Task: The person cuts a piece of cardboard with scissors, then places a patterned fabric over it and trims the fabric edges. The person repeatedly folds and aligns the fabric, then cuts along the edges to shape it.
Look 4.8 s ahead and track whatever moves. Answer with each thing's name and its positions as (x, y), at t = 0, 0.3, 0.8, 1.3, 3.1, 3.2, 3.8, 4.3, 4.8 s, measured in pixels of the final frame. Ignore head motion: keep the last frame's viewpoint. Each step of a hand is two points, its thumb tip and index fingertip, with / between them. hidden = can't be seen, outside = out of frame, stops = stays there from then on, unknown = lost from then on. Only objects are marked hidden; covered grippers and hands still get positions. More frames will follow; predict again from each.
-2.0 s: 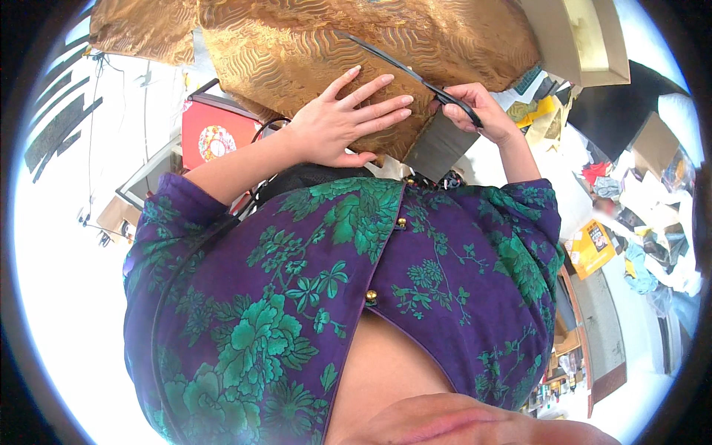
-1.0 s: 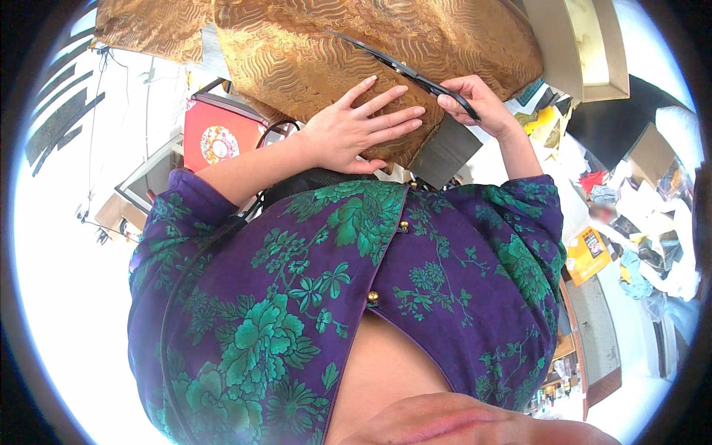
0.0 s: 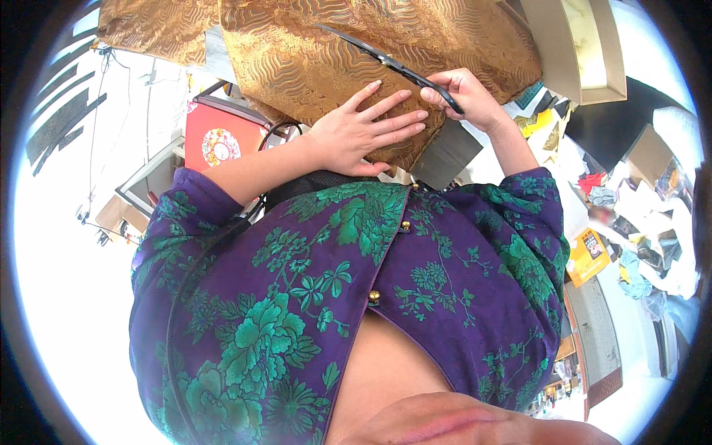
black-handled scissors: (396, 67) (387, 59) (375, 49) (375, 45) (480, 175) (468, 174) (426, 168) (394, 157) (391, 129)
gold patterned fabric: (343, 59) (343, 59) (343, 59) (343, 59) (414, 34) (415, 32) (393, 35) stops
right hand: (419, 93)/(417, 96) (409, 82)/(409, 85) (395, 67)/(398, 74) (403, 62)/(397, 69) (452, 214)/(449, 197) (445, 214)/(442, 198) (407, 201)/(409, 188) (382, 195)/(375, 188) (374, 158)/(363, 148)

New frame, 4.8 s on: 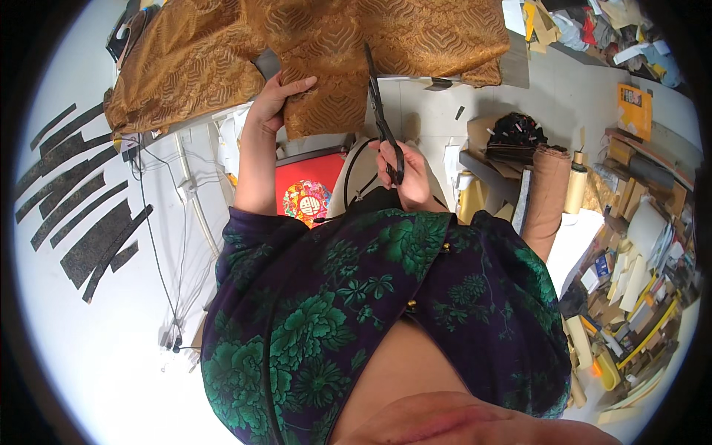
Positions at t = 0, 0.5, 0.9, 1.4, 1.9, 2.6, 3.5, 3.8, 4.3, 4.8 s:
black-handled scissors: (379, 113) (380, 115) (378, 117) (378, 117) (380, 119) (375, 108) (375, 98) (377, 101) stops
right hand: (383, 146)/(370, 145) (387, 147)/(369, 150) (384, 148)/(368, 152) (383, 148)/(367, 155) (383, 150)/(369, 158) (377, 138)/(364, 146) (375, 130)/(363, 138) (379, 132)/(365, 140) (380, 135)/(367, 142) (379, 140)/(368, 144)

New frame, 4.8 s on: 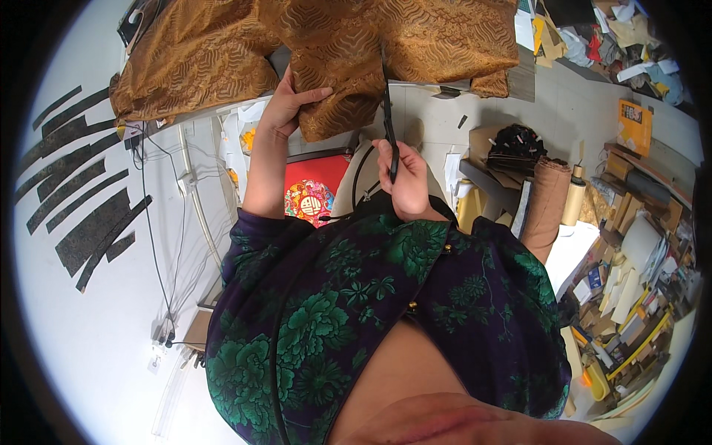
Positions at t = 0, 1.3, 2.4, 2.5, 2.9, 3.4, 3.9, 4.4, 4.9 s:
black-handled scissors: (387, 109) (385, 91) (386, 80) (387, 74) (389, 58) (393, 61) (395, 63) (396, 44) (398, 36)
gold patterned fabric: (328, 52) (327, 48) (329, 46) (328, 46) (329, 42) (329, 44) (330, 42) stops
left hand: (327, 91)/(315, 58) (327, 91)/(314, 56) (328, 93)/(316, 54) (329, 93)/(316, 55) (334, 93)/(320, 55) (336, 94)/(323, 54) stops
right hand: (384, 143)/(373, 147) (384, 120)/(372, 128) (380, 101)/(381, 124) (382, 98)/(371, 107) (384, 79)/(375, 91) (391, 84)/(379, 94) (392, 88)/(382, 98) (395, 63)/(390, 82) (400, 52)/(382, 62)

